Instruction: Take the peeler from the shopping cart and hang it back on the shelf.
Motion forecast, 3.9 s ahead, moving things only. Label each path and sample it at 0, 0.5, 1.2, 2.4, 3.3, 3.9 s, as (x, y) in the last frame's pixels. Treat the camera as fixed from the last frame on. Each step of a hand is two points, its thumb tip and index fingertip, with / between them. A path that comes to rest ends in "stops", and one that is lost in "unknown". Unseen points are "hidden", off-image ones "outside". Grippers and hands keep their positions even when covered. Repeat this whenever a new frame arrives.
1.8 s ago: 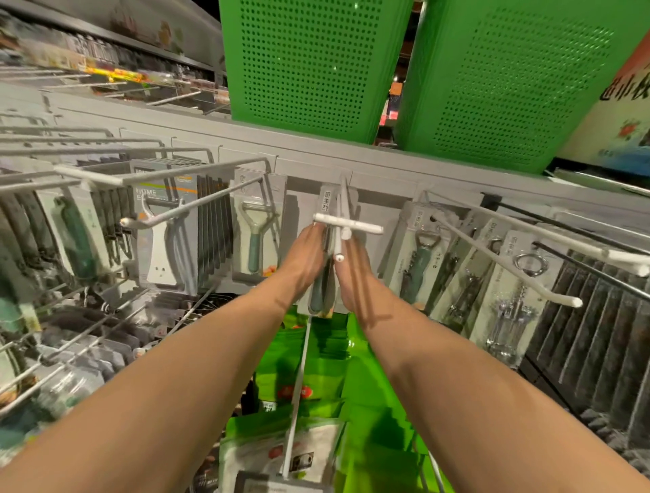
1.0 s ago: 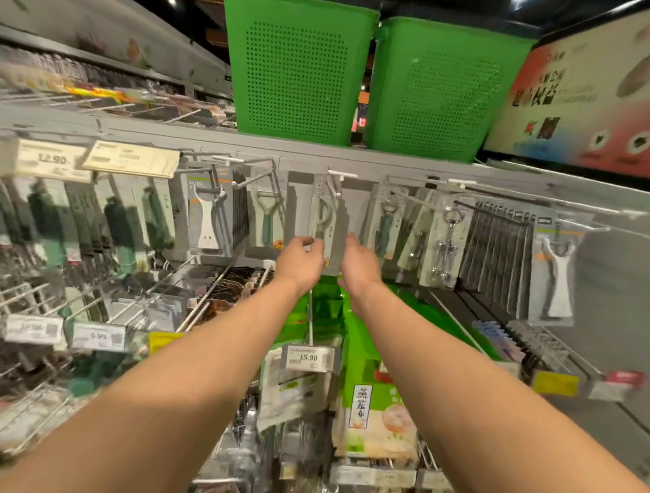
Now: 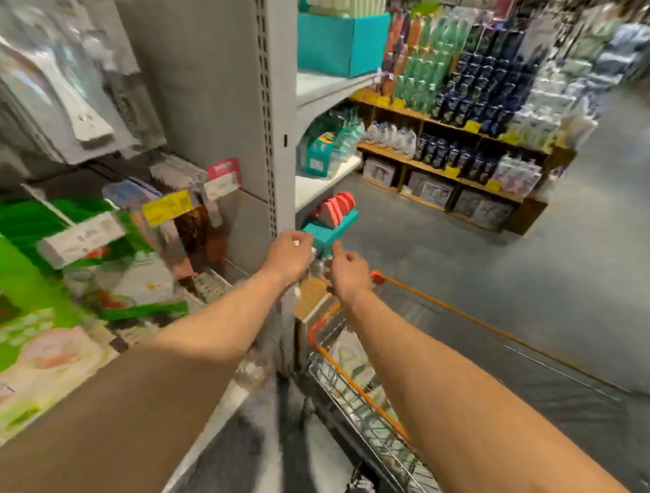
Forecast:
green straight peeler pack: hidden hidden (388, 382) (377, 370) (379, 366) (383, 367)
green straight peeler pack: hidden hidden hidden (379, 390) (390, 374) (390, 378)
left hand: (310, 233)/(311, 250) (399, 316)/(393, 326) (381, 382)/(374, 384) (367, 374)/(364, 369) (385, 364)/(381, 365) (389, 366)/(385, 364)
right hand: (336, 238)/(326, 262) (421, 356)/(415, 359) (393, 404)/(388, 412) (369, 393)/(369, 403) (396, 380)/(391, 380) (413, 376)/(421, 384)

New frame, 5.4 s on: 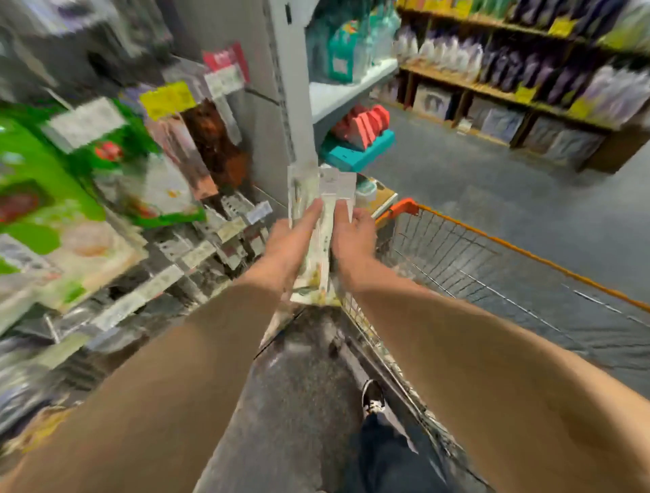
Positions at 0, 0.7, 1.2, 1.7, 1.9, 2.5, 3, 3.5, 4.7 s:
green straight peeler pack: (303, 224) outside outside outside outside outside outside outside outside
green straight peeler pack: (320, 239) outside outside outside outside outside outside outside hidden
green straight peeler pack: (338, 219) outside outside outside outside outside outside hidden hidden
left hand: (320, 193)/(309, 218) outside unknown
right hand: (340, 201)/(339, 212) outside outside outside outside outside outside outside outside

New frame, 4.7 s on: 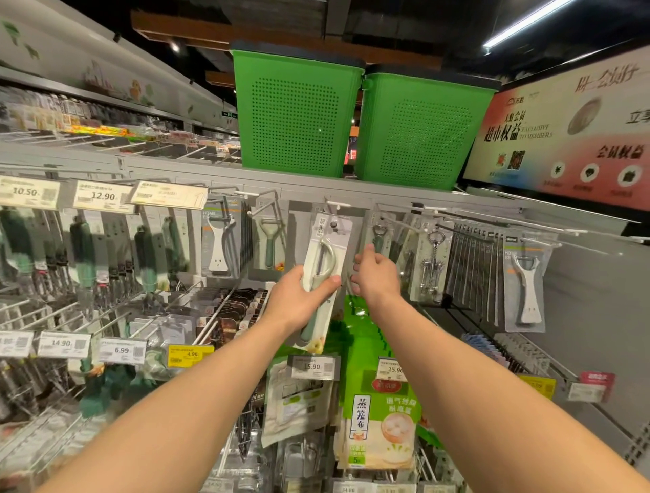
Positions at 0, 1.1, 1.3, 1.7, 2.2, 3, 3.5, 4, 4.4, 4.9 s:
green straight peeler pack: (321, 280) (329, 272) (324, 275) (321, 266) (318, 254) (322, 249) (322, 249) hidden hidden hidden
left hand: (338, 276)/(325, 277) (314, 257)/(311, 252) (311, 256)/(314, 253) (312, 241)/(311, 237) (317, 223)/(316, 231) (332, 260)/(334, 270) (535, 367)/(531, 383) outside outside outside
right hand: (365, 240)/(350, 260) (329, 249)/(334, 244) (322, 243)/(336, 243) (318, 224)/(331, 235) (320, 223)/(316, 232) (365, 254)/(357, 269) (595, 381)/(580, 415) outside outside outside

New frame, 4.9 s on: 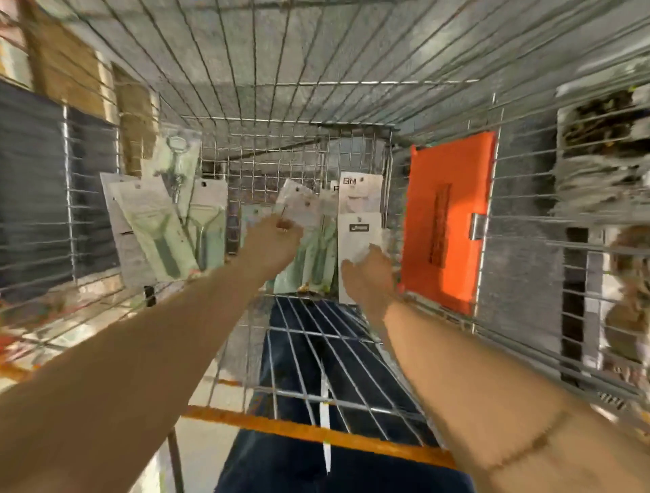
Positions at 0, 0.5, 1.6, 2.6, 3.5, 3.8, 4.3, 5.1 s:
white peeler on grey card: (359, 254) (370, 258) (268, 238) (275, 238) (261, 231) (262, 229) (243, 204) (243, 204)
yellow BM peeler pack: (360, 198) (360, 198) (360, 198) (360, 198) (339, 207) (344, 208) (295, 185) (286, 205)
left hand: (299, 227)/(294, 229) (310, 232)/(307, 234) (251, 224)/(249, 222) (257, 223)/(262, 228) (242, 222)/(247, 230) (246, 219)/(248, 226) (296, 210)/(296, 212) (268, 218)/(268, 225)
right hand: (348, 261)/(368, 252) (362, 264)/(380, 245) (354, 272)/(381, 253) (372, 247)/(380, 237) (336, 239)/(338, 243) (355, 234)/(371, 231) (313, 222)/(317, 218) (346, 239)/(367, 224)

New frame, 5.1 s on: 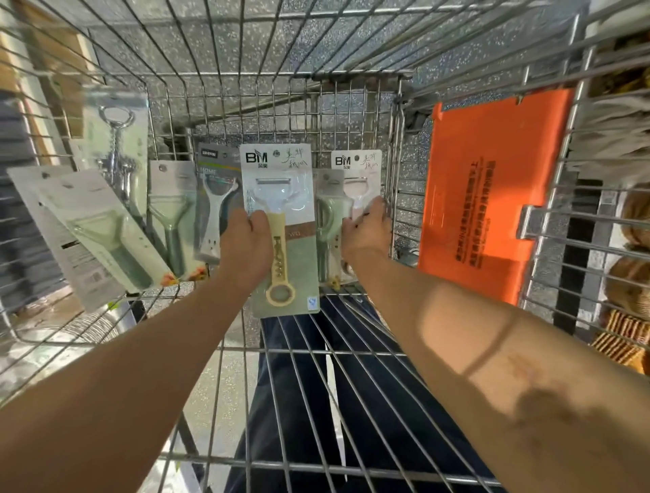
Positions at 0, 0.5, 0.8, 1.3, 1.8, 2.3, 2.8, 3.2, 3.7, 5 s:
yellow BM peeler pack: (280, 230) (272, 237) (274, 238) (272, 242) (281, 243) (283, 246) (282, 248) (186, 279) (35, 335) (9, 263)
pink BM peeler pack: (356, 211) (357, 209) (349, 210) (349, 212) (348, 213) (347, 213) (353, 217) (303, 199) (180, 227) (174, 218)
left hand: (252, 211)/(253, 217) (250, 215)/(257, 227) (250, 216)/(257, 227) (250, 217)/(257, 228) (258, 216)/(262, 229) (261, 218)/(264, 233) (257, 215)/(266, 227) (238, 183)/(208, 187) (131, 209)/(140, 226) (127, 188)/(122, 201)
right hand: (349, 224)/(372, 203) (351, 205)/(366, 196) (357, 213)/(376, 195) (353, 206)/(363, 210) (349, 207)/(370, 198) (348, 187)/(378, 191) (352, 185)/(369, 193) (299, 169)/(315, 161) (241, 183)/(228, 215) (201, 183)/(251, 199)

